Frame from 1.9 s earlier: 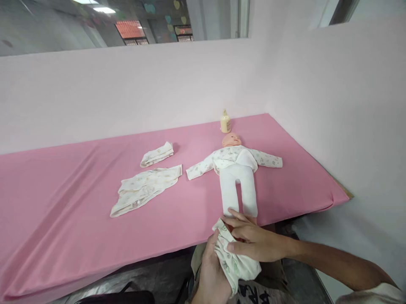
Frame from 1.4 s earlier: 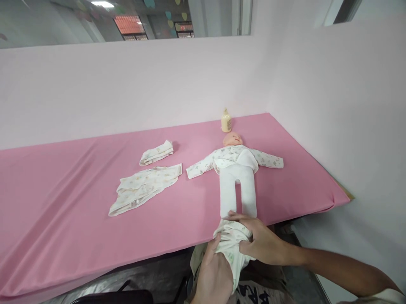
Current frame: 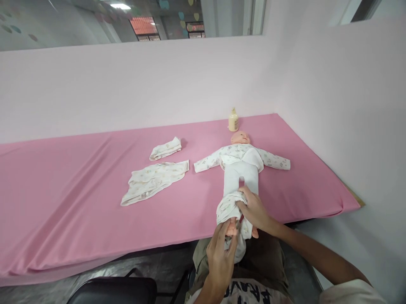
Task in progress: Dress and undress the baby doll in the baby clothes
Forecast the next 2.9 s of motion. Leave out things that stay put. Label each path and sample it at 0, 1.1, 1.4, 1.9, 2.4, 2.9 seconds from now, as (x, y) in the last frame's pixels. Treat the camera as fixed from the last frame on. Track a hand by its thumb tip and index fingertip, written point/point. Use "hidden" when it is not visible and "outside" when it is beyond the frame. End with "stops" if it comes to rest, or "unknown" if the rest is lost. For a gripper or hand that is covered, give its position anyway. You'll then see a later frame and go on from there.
white patterned baby pants: (232, 213) (237, 233) (246, 228) (246, 215) (252, 215) (250, 212)
left hand: (235, 233)/(231, 223) (256, 214)/(251, 207) (252, 205)/(243, 203) (239, 179)/(238, 179) (235, 173)/(237, 172) (241, 178)/(239, 182)
right hand: (240, 201)/(236, 196) (238, 249)/(236, 241) (260, 248)/(253, 252) (266, 235)/(266, 240) (281, 221)/(282, 228) (266, 198)/(261, 191)

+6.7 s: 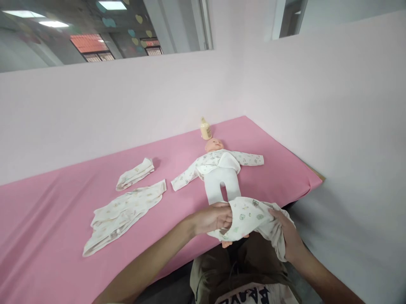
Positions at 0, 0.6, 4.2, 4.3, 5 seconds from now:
white patterned baby pants: (249, 218) (247, 229) (250, 225) (251, 224) (250, 221)
left hand: (237, 206)/(242, 213) (240, 234)/(236, 239) (255, 252)/(253, 216) (251, 245)/(252, 216) (248, 231)/(254, 222)
right hand: (265, 209)/(259, 209) (243, 223)/(236, 222) (265, 211)/(245, 209) (261, 209)/(242, 208) (251, 224)/(245, 214)

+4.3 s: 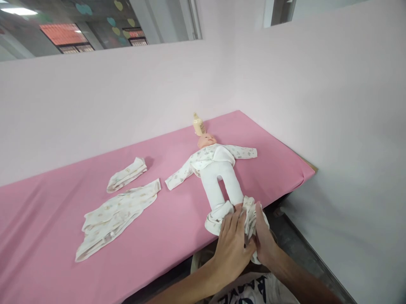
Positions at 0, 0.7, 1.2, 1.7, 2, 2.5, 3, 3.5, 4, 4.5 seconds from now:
white patterned baby pants: (247, 218) (246, 215) (243, 214) (240, 210) (238, 203) (235, 200) (232, 205) (227, 203) (224, 209) (226, 203)
left hand: (248, 238)/(248, 210) (245, 225)/(250, 216) (238, 221)/(245, 208) (233, 219)/(240, 196) (234, 210)/(235, 195) (234, 205)/(235, 189) (215, 220)/(217, 207) (211, 199)/(214, 193) (203, 194)/(206, 186) (207, 197)/(208, 192)
right hand: (257, 203)/(239, 202) (247, 218)/(241, 208) (253, 232)/(246, 224) (256, 222)/(248, 216) (254, 215)/(248, 209) (246, 205)/(246, 188) (248, 197)/(246, 198) (240, 178)/(237, 183) (219, 203)/(221, 200) (220, 180)/(220, 176)

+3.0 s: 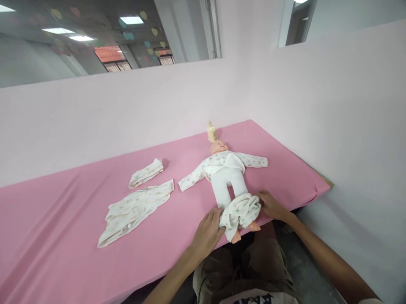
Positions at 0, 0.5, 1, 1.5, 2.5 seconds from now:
white patterned baby pants: (240, 212) (236, 209) (232, 214) (234, 210) (234, 205)
left hand: (223, 225)/(225, 212) (220, 203)/(223, 198) (213, 197)/(217, 191) (217, 201)/(217, 197) (211, 197)/(215, 196)
right hand: (257, 206)/(254, 206) (249, 185)/(246, 190) (228, 208)/(230, 206) (230, 186)/(229, 182) (241, 172)/(246, 178)

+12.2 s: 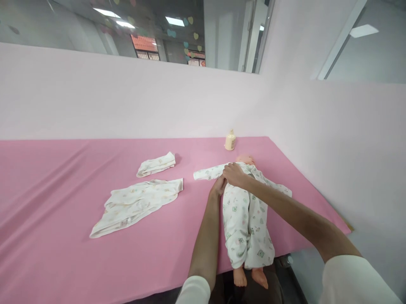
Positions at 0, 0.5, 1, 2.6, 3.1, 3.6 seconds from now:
right hand: (230, 178)/(227, 177) (236, 172)/(236, 171) (236, 181)/(232, 182) (227, 185)/(227, 188) (260, 183)/(258, 180) (272, 205)/(266, 206)

